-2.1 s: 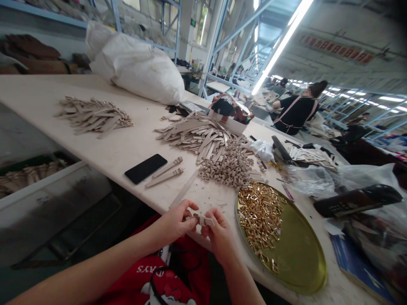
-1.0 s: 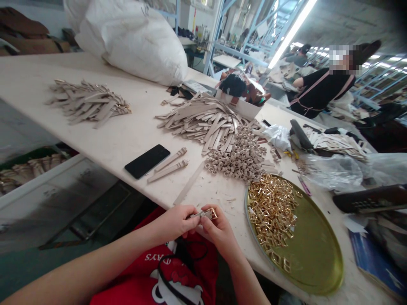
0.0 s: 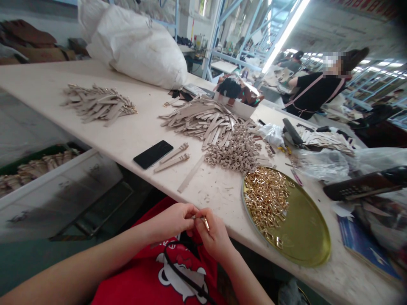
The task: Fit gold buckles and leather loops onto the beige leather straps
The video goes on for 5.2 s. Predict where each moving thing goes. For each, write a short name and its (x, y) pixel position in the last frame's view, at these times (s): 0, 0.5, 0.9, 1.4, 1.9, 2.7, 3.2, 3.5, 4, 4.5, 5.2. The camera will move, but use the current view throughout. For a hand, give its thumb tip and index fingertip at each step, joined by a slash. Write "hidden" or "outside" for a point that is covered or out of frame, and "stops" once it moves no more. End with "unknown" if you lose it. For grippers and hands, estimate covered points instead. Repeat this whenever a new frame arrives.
beige strap with gold buckle: (198, 220) (200, 214) (197, 204) (181, 160) (177, 165) stops
beige leather strap: (191, 174) (191, 174) (191, 174) (191, 174) (196, 176) (188, 205) (192, 198) (190, 197) (192, 195) (187, 209) (182, 215)
small beige leather loop: hidden hidden hidden hidden hidden (228, 175) (222, 175) (218, 177) (215, 181) (213, 186) (211, 190)
left hand: (199, 225)/(202, 222) (202, 213)/(197, 214) (197, 204)/(195, 203) (186, 161)/(187, 158) (193, 180)/(189, 182) (197, 202)/(205, 195) (199, 193)/(205, 190) (202, 182)/(205, 191) (199, 187)/(203, 196) (200, 193)/(202, 206) (196, 203)/(195, 210)
right hand: (199, 220)/(197, 221) (203, 211)/(196, 204) (205, 198)/(199, 194) (201, 178)/(200, 172) (204, 182)/(202, 172) (228, 175)/(226, 171) (226, 173)/(225, 171) (222, 172)/(220, 176) (218, 179)/(217, 177) (216, 187)/(217, 182) (214, 191)/(212, 189)

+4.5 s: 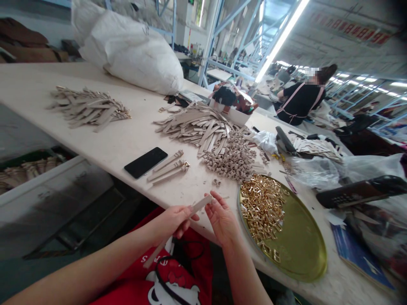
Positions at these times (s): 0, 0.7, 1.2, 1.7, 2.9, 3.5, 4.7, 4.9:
beige leather strap: (181, 225) (176, 231) (189, 219) (195, 212) (201, 202) (194, 198) (194, 213) (196, 214)
small beige leather loop: (209, 198) (207, 203) (202, 212) (193, 212) (195, 205) (189, 203) hidden hidden
gold buckle: hidden hidden hidden hidden (208, 216) (201, 209) (195, 212) (189, 215)
left hand: (195, 207)/(198, 220) (191, 217)/(190, 226) (193, 220)/(187, 230) (196, 213)/(198, 205) (207, 210)/(204, 213) (200, 206)/(198, 209) (192, 220)/(192, 224) (195, 221)/(193, 224)
right hand: (212, 200)/(214, 194) (210, 204)/(208, 201) (201, 212)/(201, 208) (197, 215)/(196, 211) (211, 216)/(207, 211) (201, 215)/(206, 198) (199, 213)/(198, 209) (199, 216)/(197, 216)

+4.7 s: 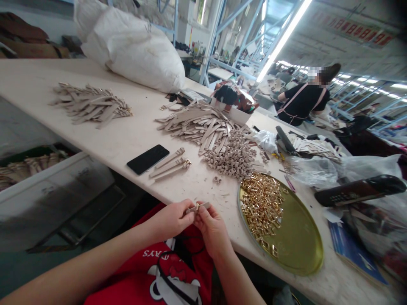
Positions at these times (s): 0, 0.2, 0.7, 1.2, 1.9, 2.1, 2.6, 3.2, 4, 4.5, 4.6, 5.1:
beige leather strap: (196, 208) (197, 209) (196, 211) (198, 208) (203, 208) (202, 202) (201, 187) (197, 201) (196, 213) (197, 218) (195, 217) (192, 222)
gold buckle: (196, 207) (191, 209) (194, 212) (194, 209) (196, 208) hidden hidden hidden hidden (208, 217) (206, 217) (207, 222)
small beige leather loop: hidden hidden (219, 181) (219, 181) (219, 181) (216, 183) (210, 184) (203, 202) (199, 212) (196, 217) (196, 218) (193, 223)
left hand: (193, 214)/(193, 219) (197, 215)/(195, 218) (198, 213)/(192, 219) (197, 212)/(194, 217) (204, 213)/(196, 211) (204, 204)/(200, 207) (202, 188)/(198, 195) (195, 204)/(198, 198) (198, 216)/(193, 215) (199, 221)/(198, 217) (196, 221)/(197, 218) (191, 228)/(197, 219)
right hand: (201, 208)/(200, 205) (200, 211)/(198, 211) (204, 208)/(201, 211) (207, 205)/(203, 212) (204, 209)/(204, 213) (217, 187)/(214, 189) (213, 183)/(212, 188) (212, 197)/(205, 201) (203, 210)/(205, 213) (201, 217)/(199, 217) (200, 220)/(197, 218) (199, 221)/(198, 220)

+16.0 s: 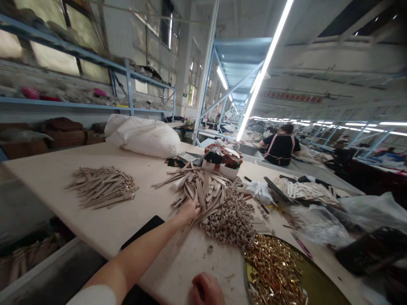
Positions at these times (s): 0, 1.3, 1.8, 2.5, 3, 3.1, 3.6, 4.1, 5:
beige leather strap: hidden (211, 289) (213, 259) (192, 285) outside outside outside (190, 302) (211, 302)
beige leather strap: hidden (221, 281) (218, 264) (195, 261) stops
small beige leather loop: hidden hidden hidden hidden (225, 252) (226, 251) (217, 251) (214, 267) (226, 293)
left hand: (200, 208)/(198, 201) (198, 279)/(213, 302) (208, 271)/(213, 263) (203, 267)/(206, 266) (207, 292)/(212, 284) (204, 285)/(210, 283) (202, 280)/(203, 283) (209, 274)/(210, 280) outside
right hand: (196, 288)/(193, 288) (246, 282)/(245, 284) (228, 261)/(229, 252) (216, 245)/(215, 244) (227, 255)/(225, 253) (228, 253)/(225, 252) (219, 249)/(218, 246) (217, 264)/(218, 272) (229, 300)/(228, 288)

